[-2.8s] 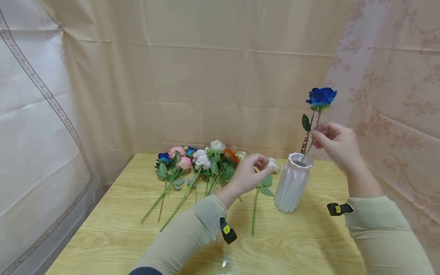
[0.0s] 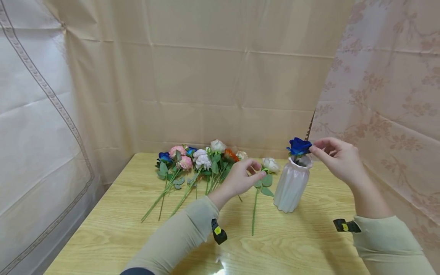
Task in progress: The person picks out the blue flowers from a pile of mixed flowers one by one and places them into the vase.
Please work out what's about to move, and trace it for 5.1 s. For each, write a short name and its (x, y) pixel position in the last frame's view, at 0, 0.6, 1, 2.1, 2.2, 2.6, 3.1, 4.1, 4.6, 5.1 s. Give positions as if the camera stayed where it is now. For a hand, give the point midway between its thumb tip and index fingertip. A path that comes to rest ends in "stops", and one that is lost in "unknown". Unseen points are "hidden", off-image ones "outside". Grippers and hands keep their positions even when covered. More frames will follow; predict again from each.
left hand: (264, 172) (262, 176) (257, 178) (253, 185) (252, 186) (251, 187) (247, 182) (229, 171) (215, 162) (212, 162)
right hand: (313, 148) (317, 145) (315, 153) (303, 166) (302, 167) (298, 170) stops

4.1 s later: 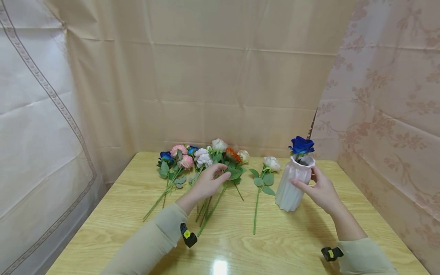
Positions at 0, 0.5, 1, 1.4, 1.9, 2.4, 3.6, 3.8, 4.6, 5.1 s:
orange flower: (233, 155) (233, 155) (233, 155) (233, 155) (233, 155) (233, 155) (242, 156) stops
left hand: (230, 170) (217, 162) (214, 161) (216, 165) (220, 169) (222, 170) (243, 181) (243, 181) (227, 164) (239, 166)

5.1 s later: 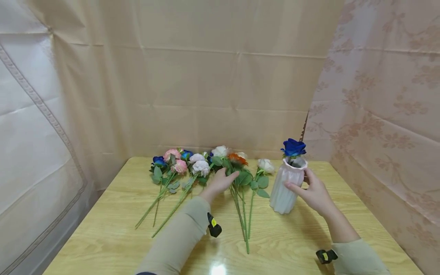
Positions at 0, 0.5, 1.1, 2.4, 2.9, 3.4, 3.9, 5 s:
orange flower: (237, 159) (249, 162) stops
white rose: (220, 152) (237, 153) (237, 155) (237, 155) (237, 155) (235, 158) stops
left hand: (233, 169) (252, 178) (249, 176) (216, 172) (222, 179) (236, 178) (259, 187) (246, 184)

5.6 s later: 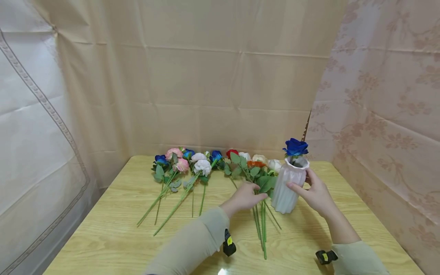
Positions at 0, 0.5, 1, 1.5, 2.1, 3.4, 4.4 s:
red rose: (232, 154) (220, 161) (218, 162) (217, 159) (236, 157) stops
white rose: (244, 157) (235, 160) (235, 161) (235, 161) hidden hidden hidden
left hand: (264, 191) (257, 189) (253, 193) (232, 182) (236, 184) (245, 178) (230, 171)

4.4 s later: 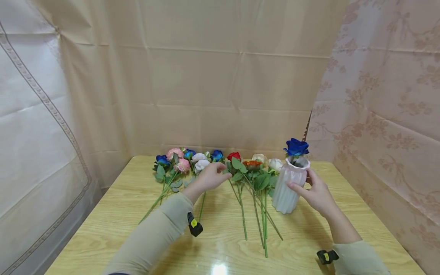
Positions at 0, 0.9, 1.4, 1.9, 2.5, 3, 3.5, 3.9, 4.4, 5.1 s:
left hand: (231, 171) (236, 190) (239, 195) (236, 194) (225, 192) (226, 180) (226, 168) (225, 169) (226, 184) (221, 187)

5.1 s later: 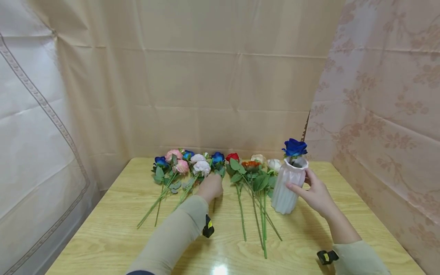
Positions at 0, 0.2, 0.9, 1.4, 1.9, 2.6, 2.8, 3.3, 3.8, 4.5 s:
blue rose: (218, 166) (218, 166) (218, 166) (217, 164) (217, 161) (221, 150) (222, 147) (217, 143) (212, 137) (214, 137)
left hand: (219, 188) (220, 187) (218, 190) (216, 190) (215, 188) (215, 177) (215, 175) (213, 172) (213, 167) (213, 170)

